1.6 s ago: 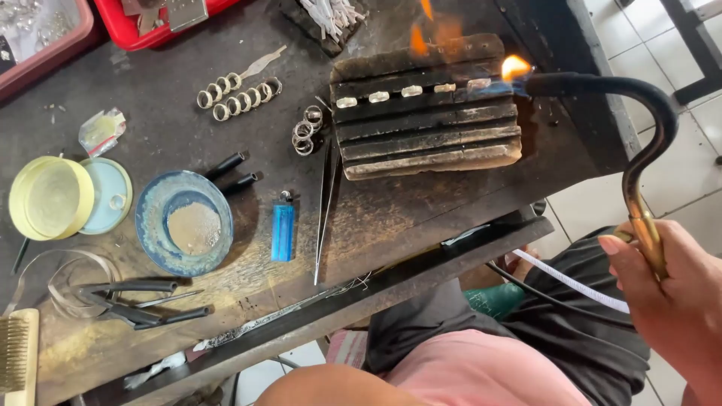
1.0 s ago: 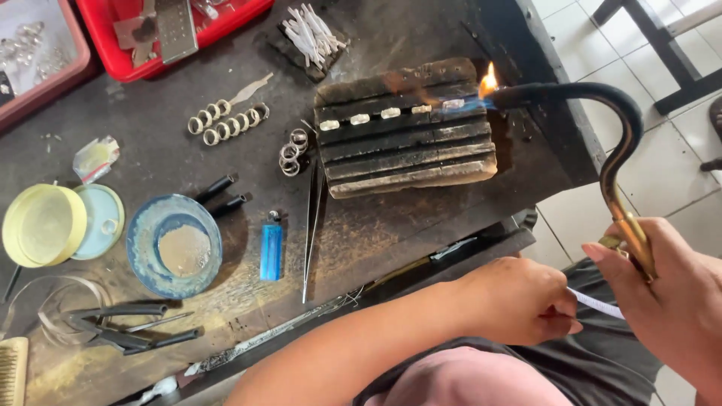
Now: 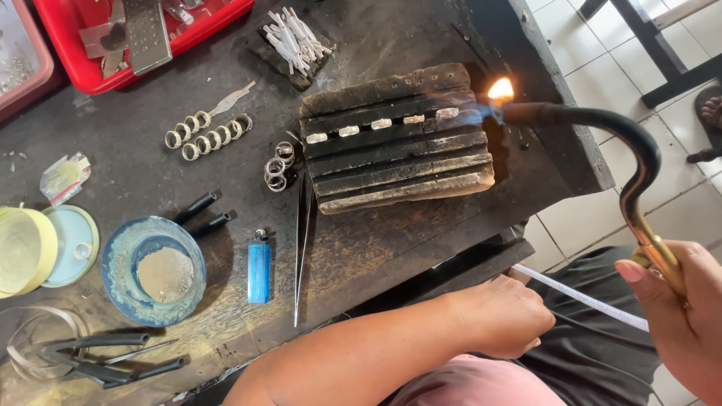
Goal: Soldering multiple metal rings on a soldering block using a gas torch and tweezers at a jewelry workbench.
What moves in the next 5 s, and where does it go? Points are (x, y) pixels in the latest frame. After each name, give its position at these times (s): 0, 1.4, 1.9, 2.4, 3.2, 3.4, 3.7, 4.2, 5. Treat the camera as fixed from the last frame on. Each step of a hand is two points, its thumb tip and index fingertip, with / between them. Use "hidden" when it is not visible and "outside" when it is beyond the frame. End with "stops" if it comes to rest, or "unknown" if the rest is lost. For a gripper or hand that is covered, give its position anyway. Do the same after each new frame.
brass gas torch with curved black neck: (633, 189) (629, 179) (621, 183) (635, 178) (635, 175) (590, 189) (611, 166) (607, 180) hidden
left hand: (534, 339)/(517, 336) (533, 341)/(515, 335) (534, 341)/(520, 333) (534, 342)/(517, 335) (535, 342)/(520, 333) (536, 344)/(520, 333) (543, 348)/(526, 337) (526, 323)/(494, 328) (526, 333)/(486, 333)
right hand: (628, 268)/(638, 275) (642, 266)/(658, 255) (638, 275)/(655, 272) (648, 271)/(665, 261) (642, 266)/(670, 279) (618, 271)/(637, 279) (630, 258)/(657, 280) (634, 269)/(654, 281) unknown

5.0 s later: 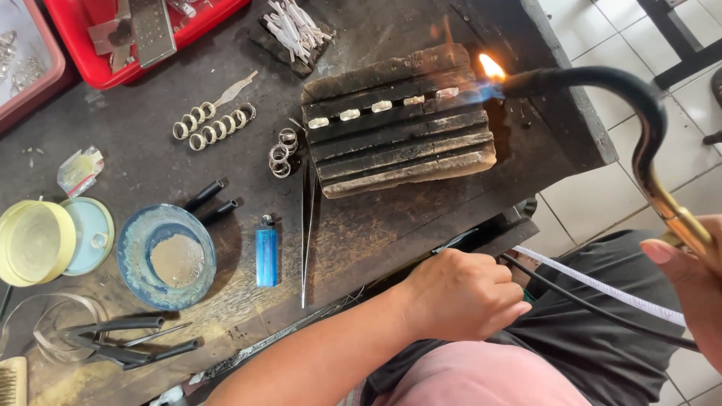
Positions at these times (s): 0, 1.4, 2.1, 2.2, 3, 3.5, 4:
brass gas torch with curved black neck: hidden (634, 136) (598, 160) (600, 153) (648, 147) (630, 154) (601, 136)

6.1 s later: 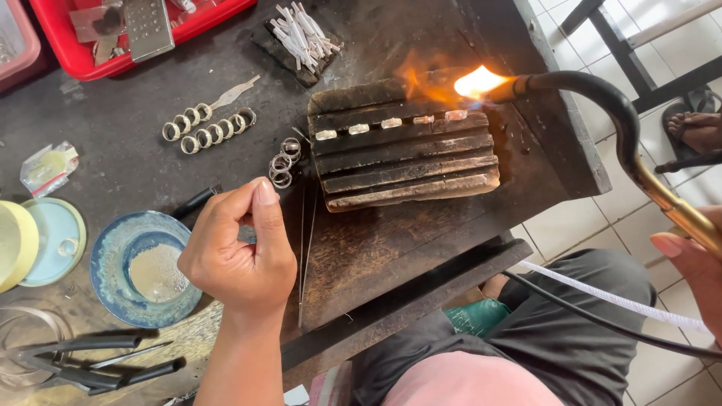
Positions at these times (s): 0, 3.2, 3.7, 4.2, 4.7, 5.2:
brass gas torch with curved black neck: (628, 155) (611, 169) (609, 180) (632, 178) (646, 182) (601, 180)
left hand: (259, 187)/(264, 185) (294, 227)/(291, 283) unknown
right hand: (663, 236)/(682, 220) (644, 246)/(654, 234) (632, 259)/(643, 243) (643, 261)/(652, 249) (652, 263)/(665, 253) (663, 254)/(678, 241)

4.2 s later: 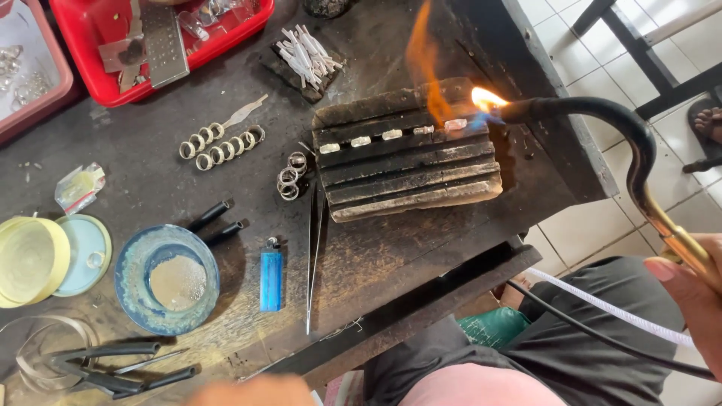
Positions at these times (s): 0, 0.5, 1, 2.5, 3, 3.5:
brass gas torch with curved black neck: (637, 179) (653, 183) (606, 182) (650, 173) (621, 170) (616, 168)
left hand: (359, 232)/(347, 309) (253, 212)/(264, 231) (243, 202)/(259, 218) (259, 190)/(276, 198) (253, 192)/(267, 199) (250, 192)/(269, 199)
right hand: (652, 264)/(662, 251) (663, 266)/(677, 255) (673, 256)/(689, 242) (653, 254)/(655, 255) (631, 244)/(627, 243) (633, 236)/(628, 237)

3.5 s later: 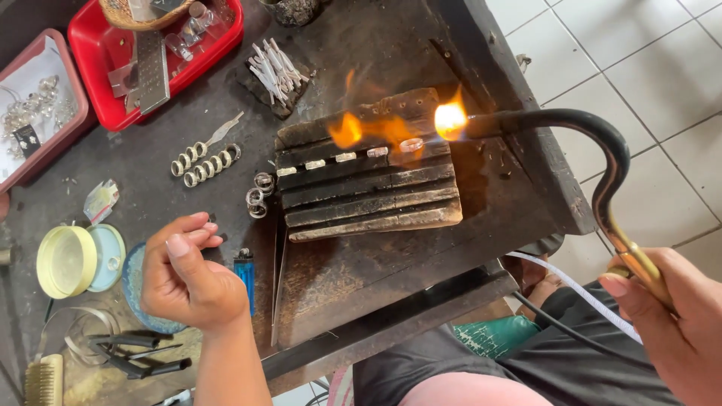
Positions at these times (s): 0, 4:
left hand: (170, 239)/(202, 238) (147, 249)/(193, 253)

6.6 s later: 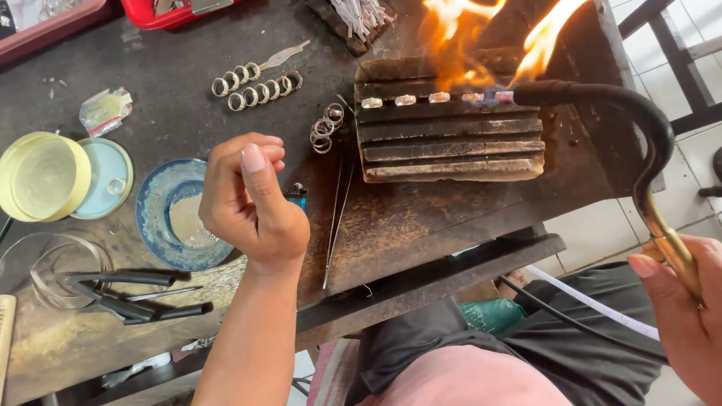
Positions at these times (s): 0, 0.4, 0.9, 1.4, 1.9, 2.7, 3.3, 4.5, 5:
brass gas torch with curved black neck: (645, 183) (644, 189) (646, 186) (638, 184) (630, 185) (616, 178) (642, 186) hidden (598, 160)
left hand: (248, 154)/(282, 158) (345, 190)/(349, 215) (344, 185)/(354, 200) (344, 181)/(356, 194) (344, 183)/(355, 195) (341, 184)/(352, 197) (343, 182)/(353, 195) (333, 182)/(344, 200) (311, 176)/(331, 193)
right hand: (640, 262)/(646, 260) (619, 247)/(626, 241) (637, 264)/(641, 271) (628, 260)/(630, 269) (630, 260)/(629, 267) (625, 255)/(633, 249) (628, 263)/(632, 267) unknown

